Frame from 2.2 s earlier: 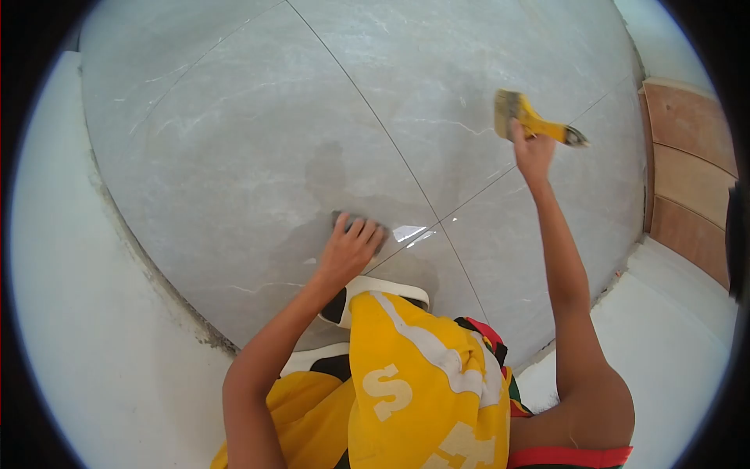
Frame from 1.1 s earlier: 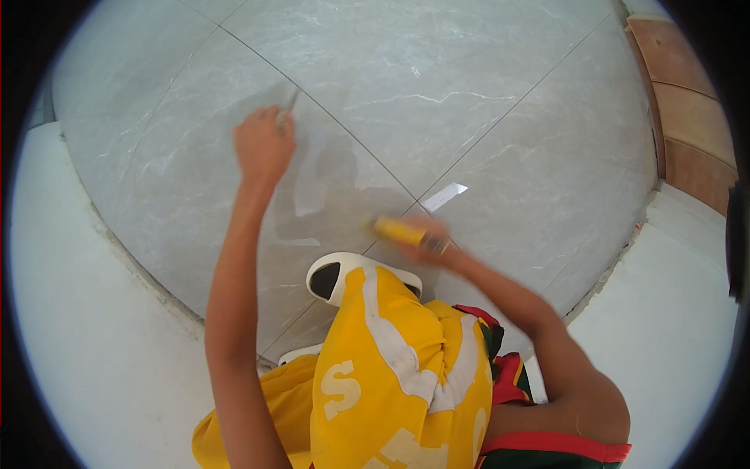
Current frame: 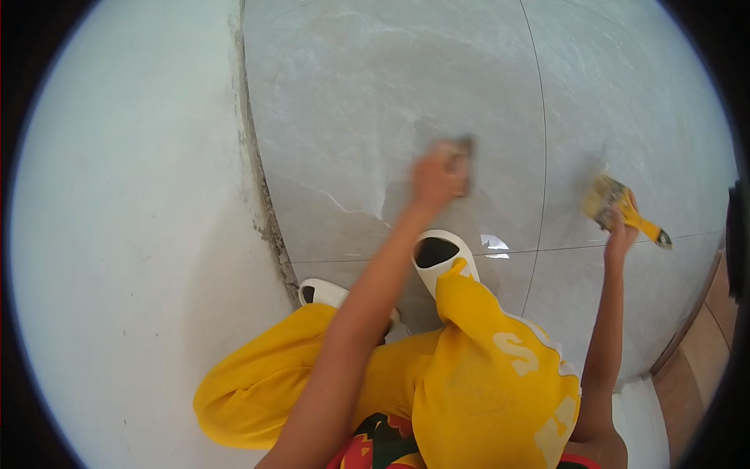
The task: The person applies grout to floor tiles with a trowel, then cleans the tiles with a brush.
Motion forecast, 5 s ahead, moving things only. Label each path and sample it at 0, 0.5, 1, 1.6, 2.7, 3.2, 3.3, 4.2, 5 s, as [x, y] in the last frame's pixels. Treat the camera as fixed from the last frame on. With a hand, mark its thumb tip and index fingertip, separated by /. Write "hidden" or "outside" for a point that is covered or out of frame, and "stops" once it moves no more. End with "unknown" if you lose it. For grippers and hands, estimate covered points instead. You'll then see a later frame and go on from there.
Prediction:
rusty metal scraper trowel: [463, 162] [423, 205] [496, 179] [344, 204] [406, 100] [211, 222] [208, 266] [434, 42] [507, 45]
yellow-handled paintbrush: [622, 209] [609, 199] [577, 173] [517, 97] [536, 153] [581, 58] [608, 49] [615, 157] [606, 193]
left hand: [462, 159]/[451, 151] [423, 203]/[405, 197] [493, 173]/[482, 161] [340, 216]/[341, 206] [400, 104]/[398, 99] [199, 228]/[179, 213] [198, 265]/[184, 253] [435, 35]/[418, 34] [512, 37]/[498, 25]
right hand: [615, 207]/[627, 192] [595, 200]/[608, 178] [561, 171]/[575, 137] [500, 103]/[514, 88] [511, 153]/[526, 123] [569, 59]/[575, 40] [594, 47]/[602, 38] [604, 153]/[614, 138] [600, 185]/[609, 176]

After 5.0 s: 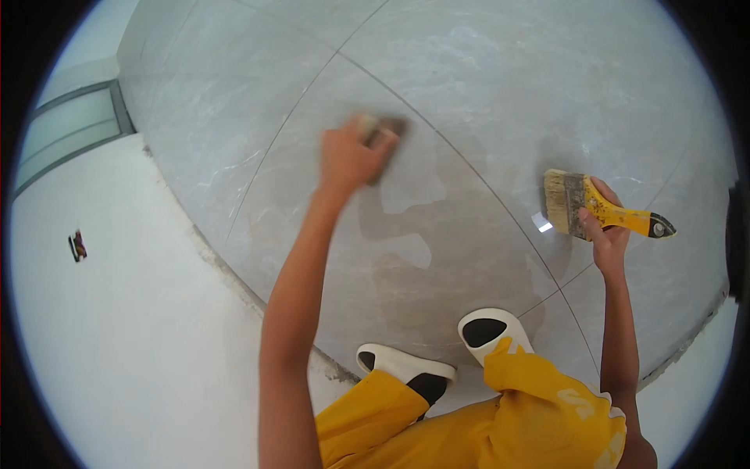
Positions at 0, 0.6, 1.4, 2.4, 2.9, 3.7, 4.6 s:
rusty metal scraper trowel: [383, 141] [490, 166] [450, 167] [465, 224] [488, 205] [457, 130] [526, 164]
yellow-handled paintbrush: [598, 209] [574, 247] [598, 145] [605, 133] [602, 214] [621, 215] [525, 284]
left hand: [378, 128]/[358, 127] [497, 165]/[478, 164] [440, 178]/[462, 172] [462, 235]/[480, 226] [471, 212]/[482, 207] [463, 125]/[443, 109] [530, 154]/[509, 150]
right hand: [585, 208]/[594, 177] [557, 249]/[569, 219] [584, 146]/[589, 116] [590, 138]/[594, 103] [585, 225]/[593, 195] [609, 222]/[622, 210] [520, 302]/[521, 279]

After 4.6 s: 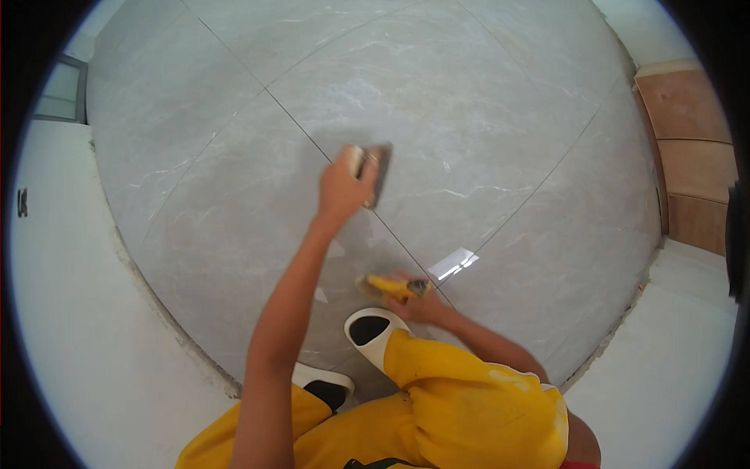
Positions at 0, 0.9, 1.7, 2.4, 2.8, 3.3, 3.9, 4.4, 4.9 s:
rusty metal scraper trowel: [373, 171] [351, 224] [442, 273] [455, 165] [436, 183] [424, 170] [408, 166] [380, 234] [175, 317]
yellow-handled paintbrush: [394, 286] [536, 163] [524, 298] [524, 298] [524, 298] [524, 298] [524, 298] [524, 298] [441, 312]
left hand: [374, 162]/[361, 163] [346, 223]/[338, 233] [420, 322]/[417, 290] [413, 278]/[394, 243] [411, 277]/[393, 241] [410, 276]/[393, 243] [410, 277]/[392, 244] [389, 232]/[383, 221] [166, 307]/[172, 307]
right hand: [388, 299]/[386, 278] [527, 168]/[531, 165] [453, 285]/[458, 268] [465, 178]/[465, 174] [447, 198]/[447, 195] [436, 184]/[436, 182] [425, 175]/[429, 177] [396, 267]/[381, 233] [533, 267]/[547, 273]

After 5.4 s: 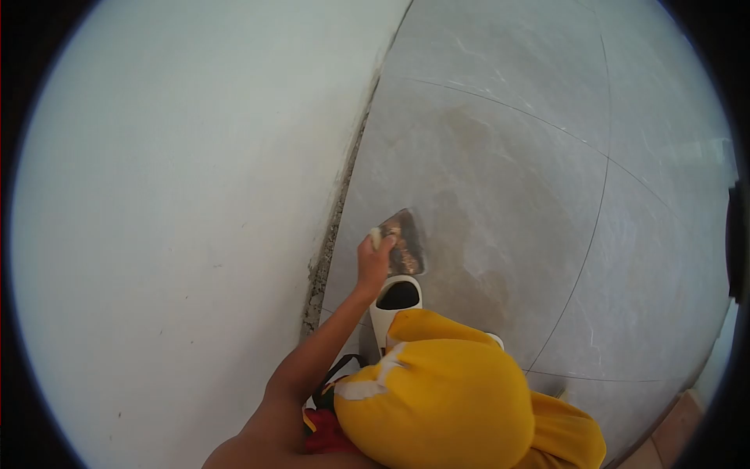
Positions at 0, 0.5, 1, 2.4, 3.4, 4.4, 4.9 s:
rusty metal scraper trowel: [402, 243] [335, 263] [360, 209] [356, 222] [355, 218] [386, 154] [380, 111]
yellow-handled paintbrush: [529, 310] [476, 139] [437, 83] [534, 182] stops
left hand: [390, 238]/[392, 242] [345, 271]/[342, 253] [372, 223]/[368, 199] [358, 260]/[352, 232] [362, 248]/[349, 220] [389, 182]/[380, 160] [386, 140]/[377, 128]
right hand: [582, 389]/[578, 385] [463, 151]/[463, 123] [425, 93]/[435, 80] [356, 229]/[363, 244] [353, 220]/[361, 232] [383, 158]/[390, 173] [379, 122]/[388, 132]

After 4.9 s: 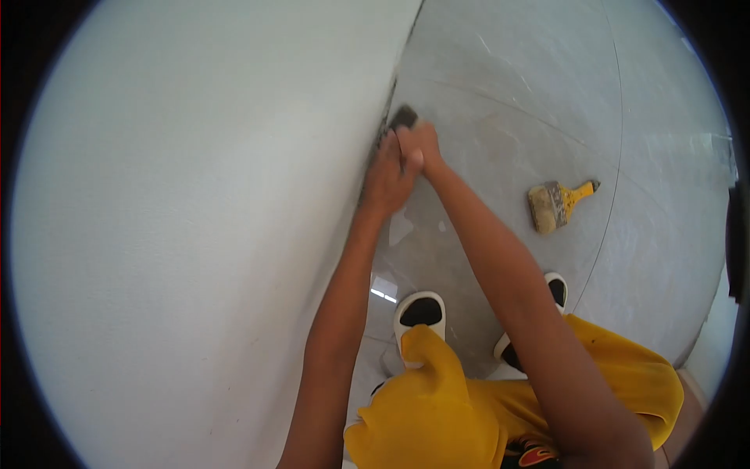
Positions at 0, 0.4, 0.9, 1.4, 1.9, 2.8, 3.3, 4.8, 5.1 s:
rusty metal scraper trowel: [404, 120] [407, 94] [442, 106] [413, 83] [421, 68] [424, 36] [432, 64] [414, 197] [433, 186]
left hand: [419, 161]/[402, 140] [418, 112]/[404, 105] [420, 165]/[401, 138] [409, 218]/[396, 189] [409, 219]/[395, 190] [407, 221]/[396, 196] [406, 217]/[395, 193] [394, 214]/[394, 195] [394, 215]/[395, 196]
right hand: [401, 131]/[409, 141] [405, 105]/[412, 115] [436, 95]/[436, 105] [420, 80]/[424, 90] [430, 65]/[431, 72] [424, 32]/[430, 37] [429, 64]/[431, 56] [426, 190]/[432, 183] [444, 184]/[454, 180]

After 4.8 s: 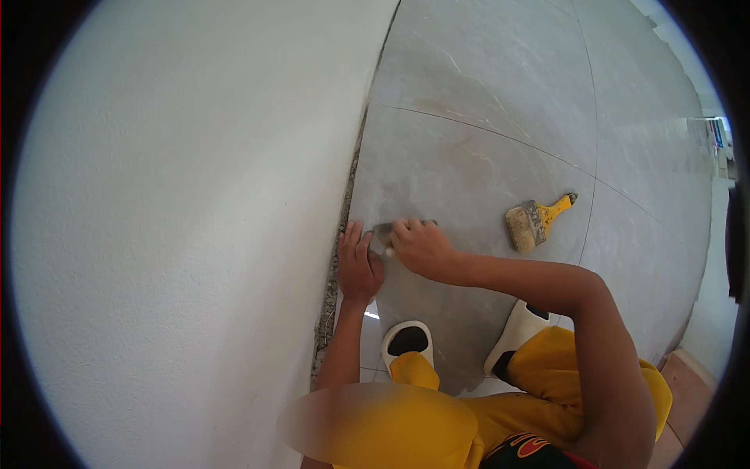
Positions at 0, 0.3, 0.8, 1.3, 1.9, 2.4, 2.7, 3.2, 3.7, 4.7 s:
rusty metal scraper trowel: [390, 233] [408, 219] [400, 228] [468, 145] [502, 106] [380, 243] [383, 206] [416, 131] [453, 157] [455, 319]
yellow-handled paintbrush: [538, 219] [538, 219] [538, 219] [537, 221] [442, 230] [472, 171] [531, 125] [672, 304] [649, 315] [652, 242]
left hand: [371, 252]/[369, 233] [372, 252]/[371, 234] [404, 248]/[410, 241] [473, 138]/[458, 123] [510, 96]/[491, 83] [371, 237]/[367, 236] [380, 200]/[370, 198] [428, 127]/[409, 113] [469, 154]/[451, 142] [450, 321]/[439, 324]
right hand: [402, 225]/[407, 218] [419, 216]/[429, 211] [407, 258]/[410, 236] [537, 219]/[551, 224] [432, 235]/[440, 232] [447, 177]/[455, 163] [517, 131]/[528, 137] [663, 306]/[666, 291] [640, 318]/[643, 302] [643, 237]/[645, 242]

